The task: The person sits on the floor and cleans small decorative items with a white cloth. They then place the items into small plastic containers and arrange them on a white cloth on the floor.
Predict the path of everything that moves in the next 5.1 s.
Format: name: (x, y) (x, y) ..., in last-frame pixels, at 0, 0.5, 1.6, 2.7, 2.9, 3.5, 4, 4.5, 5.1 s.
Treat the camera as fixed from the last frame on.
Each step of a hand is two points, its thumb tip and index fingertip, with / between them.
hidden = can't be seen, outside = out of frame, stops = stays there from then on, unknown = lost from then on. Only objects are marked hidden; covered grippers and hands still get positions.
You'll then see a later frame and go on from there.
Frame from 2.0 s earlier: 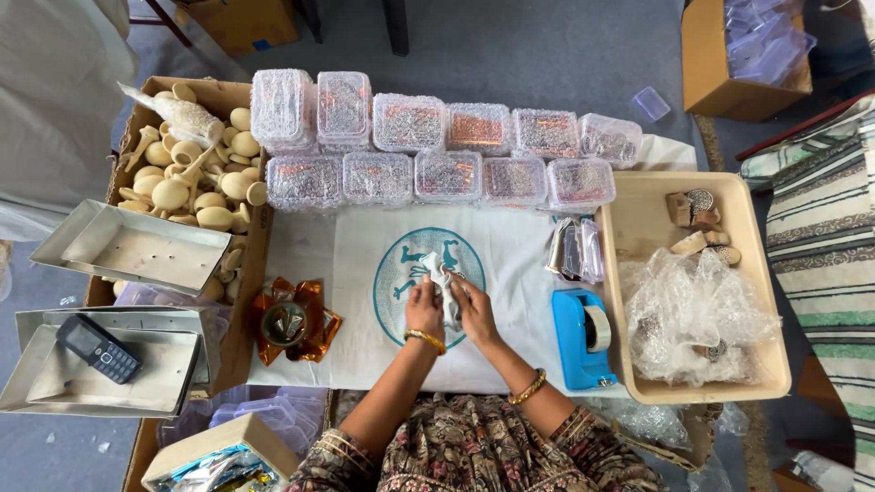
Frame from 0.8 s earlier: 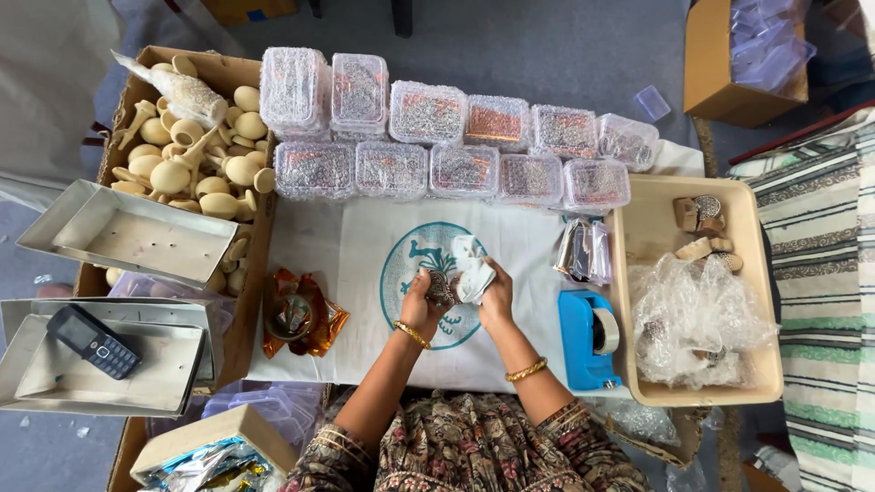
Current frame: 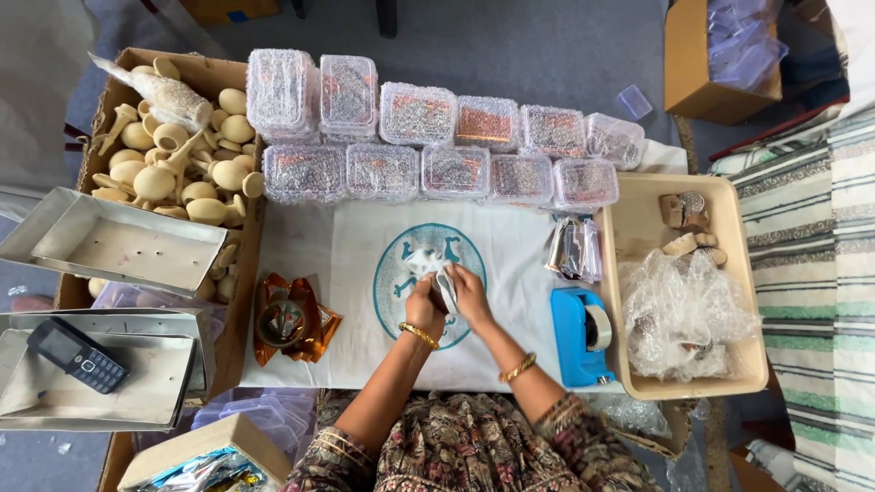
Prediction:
white wiping cloth: (431, 271) (462, 277) (439, 280) (473, 266) (464, 261) (462, 260) (473, 261) (424, 251) (424, 252)
round carved wooden block: (440, 291) (453, 296) hidden (459, 281) (460, 285) (454, 289) stops
left hand: (425, 276)/(439, 271) (440, 270)/(455, 268) (421, 275)/(436, 272) (434, 264)/(452, 257) (441, 273)/(456, 267) (445, 274)/(434, 264) (417, 265)/(393, 245) (421, 262)/(400, 236) (419, 264)/(411, 236)
right hand: (444, 269)/(435, 277) (465, 268)/(465, 267) (449, 282)/(439, 265) (477, 272)/(489, 252) (470, 265)/(465, 252) (468, 262)/(463, 252) (477, 263)/(483, 249) (429, 252)/(425, 241) (433, 254)/(427, 244)

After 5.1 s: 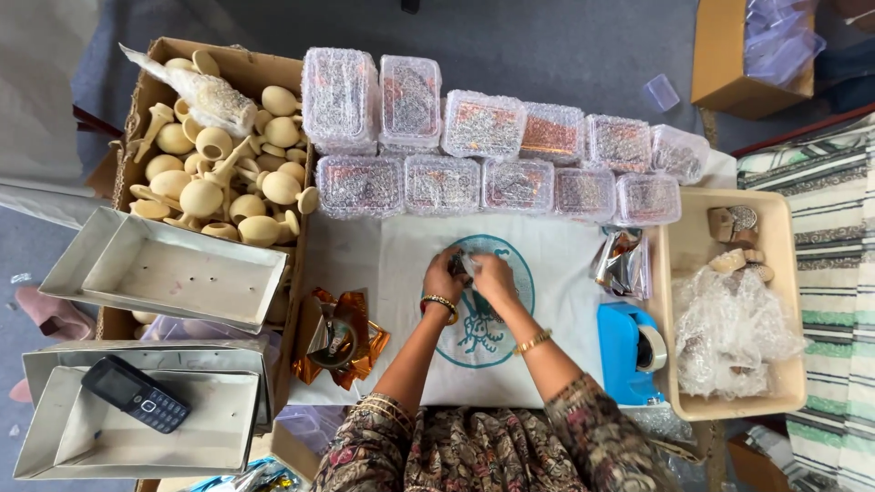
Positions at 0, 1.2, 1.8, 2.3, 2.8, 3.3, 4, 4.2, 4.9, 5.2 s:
white wiping cloth: (469, 264) hidden (494, 264) (475, 260) (487, 273) (481, 259) (495, 268) (487, 259) (493, 290) (533, 285)
leaf-shaped carved wooden block: (457, 264) (443, 272) (469, 282) (454, 264) (450, 272) (461, 273) (457, 280) (475, 283) (455, 270) (460, 274)
left hand: (464, 277)/(456, 248) (464, 279)/(440, 263) (465, 288)/(464, 270) (463, 272)/(440, 243) (455, 271)/(431, 258) (475, 277)/(452, 253) (453, 276)/(439, 274) (482, 286)/(467, 277) (463, 273)/(444, 259) (461, 283)/(437, 258)
right hand: (479, 267)/(472, 256) (455, 271)/(452, 274) (498, 269)/(502, 245) (491, 277)/(482, 255) (499, 277)/(491, 260) (492, 274)/(488, 253) (502, 277)/(495, 261) (493, 270)/(488, 251) (504, 294)/(492, 281) (543, 286)/(534, 273)

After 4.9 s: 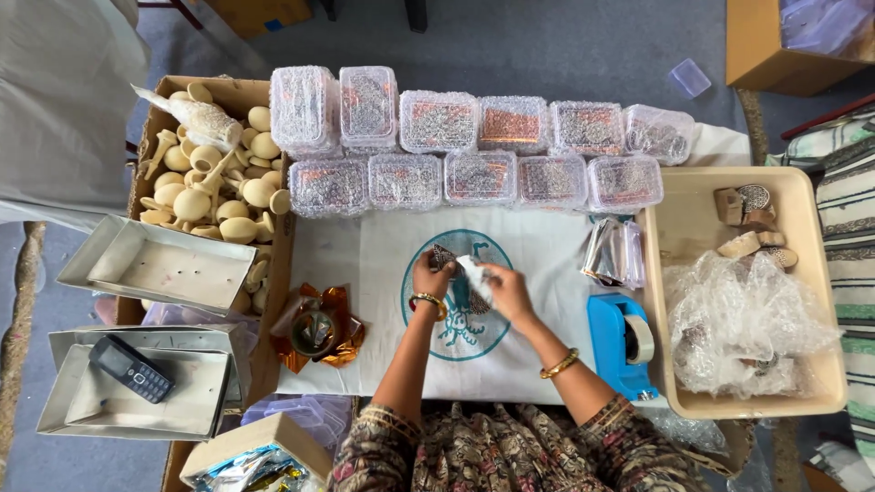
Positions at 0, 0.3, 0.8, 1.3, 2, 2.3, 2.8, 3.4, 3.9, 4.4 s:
white wiping cloth: (474, 275) (513, 267) (488, 261) (480, 251) (511, 285) (498, 274) (473, 252) (491, 280) (540, 258) (539, 265)
round carved wooden block: (479, 299) (479, 299) (488, 279) (473, 268) (477, 253) (462, 257) (480, 280) (487, 260) stops
leaf-shaped carved wooden block: (439, 257) (436, 259) (439, 256) (439, 256) (439, 256) (439, 254) (447, 259) (457, 265) stops
left hand: (450, 261)/(432, 248) (443, 269)/(417, 245) (494, 285)/(482, 265) (471, 271)/(464, 256) (484, 265)/(469, 236) (447, 264)/(428, 240) (473, 284)/(469, 263) (462, 277)/(452, 244) (459, 303)/(451, 274) (434, 366)/(409, 335)
right hand: (486, 278)/(474, 266) (524, 268)/(512, 255) (499, 270)/(492, 261) (485, 262)/(479, 249) (521, 283)/(508, 279) (507, 280)/(499, 272) (484, 254)/(474, 256) (496, 289)/(497, 273) (506, 287)/(518, 253) (480, 343)/(476, 316)

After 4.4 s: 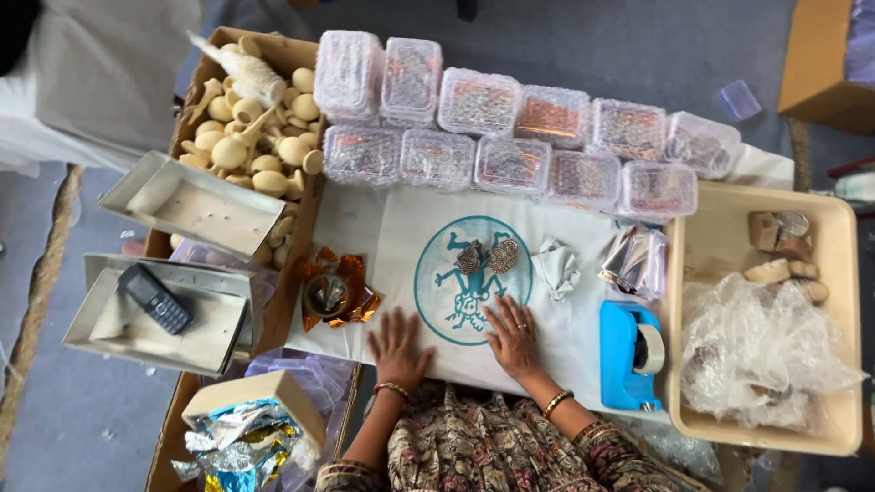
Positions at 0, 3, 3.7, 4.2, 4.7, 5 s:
clear plastic container: hidden hidden hidden hidden (300, 436) (401, 304)

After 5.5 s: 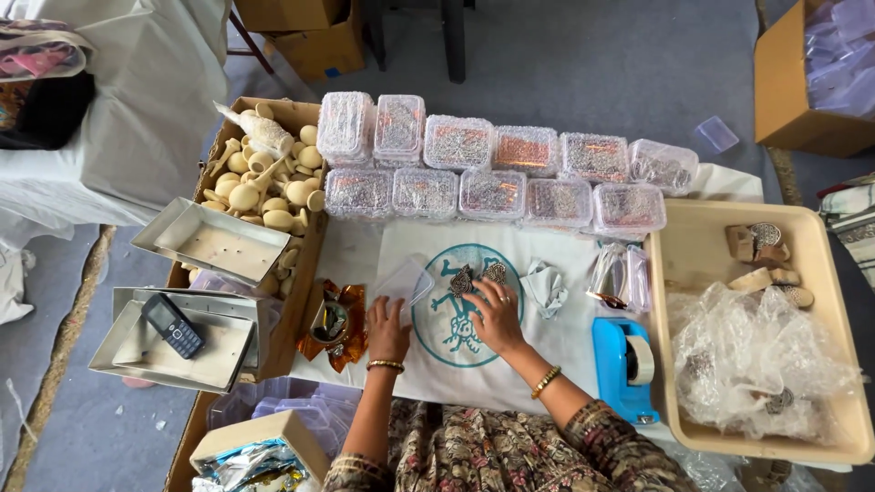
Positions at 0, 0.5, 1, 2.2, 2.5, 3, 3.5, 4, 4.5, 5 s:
round carved wooden block: (494, 273) (481, 274) hidden (442, 246) stops
leaf-shaped carved wooden block: (462, 280) (462, 283) (423, 262) stops
clear plastic container: (403, 286) (411, 280) (387, 307) (495, 281) (490, 284) (492, 287) (494, 285) stops
left hand: (410, 328)/(403, 299) (417, 311)/(403, 262) (397, 333)/(371, 285) (462, 300)/(453, 266) (474, 294)/(458, 283) (474, 295)/(458, 292) (480, 302)/(462, 286) (484, 309)/(462, 255) (483, 327)/(471, 263) (483, 317)/(466, 270)
right hand: (471, 313)/(465, 295) (452, 299)/(460, 265) (413, 279)/(418, 254) (514, 309)/(529, 291) (507, 305)/(527, 288) (509, 302)/(524, 294) (507, 306)/(525, 292) (520, 305)/(527, 292) (523, 292)/(533, 275) (540, 287)/(549, 260)

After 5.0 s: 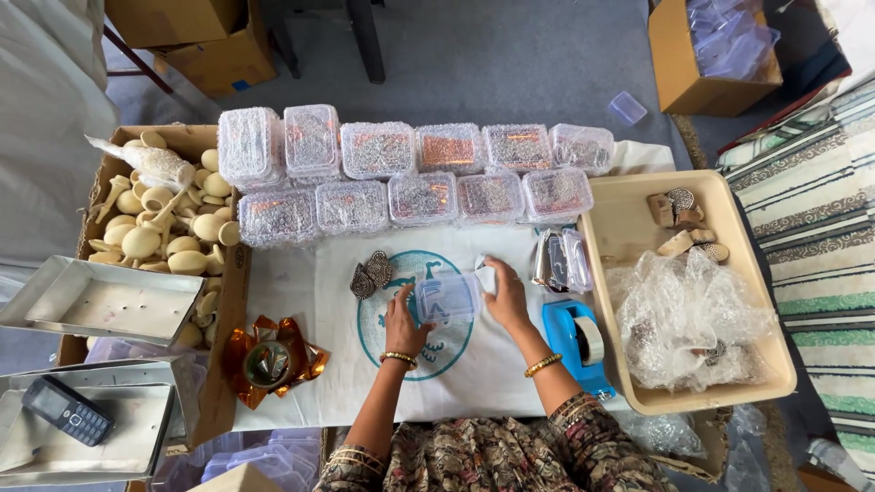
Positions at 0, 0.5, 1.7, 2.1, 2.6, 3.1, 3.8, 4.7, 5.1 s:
white wiping cloth: (485, 277) (489, 312) hidden (455, 281) (454, 284) (441, 292) (455, 285) (440, 294) (464, 294)
clear plastic container: (447, 297) (446, 293) (448, 276) (445, 280) stops
left hand: (434, 329)/(409, 285) (433, 321)/(414, 298) (433, 314)/(432, 264) (446, 327)/(428, 265) (441, 324)/(425, 264) (443, 327)/(426, 264) (444, 324)/(427, 265) stops
right hand: (485, 289)/(490, 262) (493, 320)/(487, 303) (435, 308)/(431, 293) (461, 289)/(461, 282) (458, 294)/(457, 289) (451, 298)/(452, 296) (462, 295)/(459, 289) (440, 316)/(440, 303) (467, 310)/(470, 303)

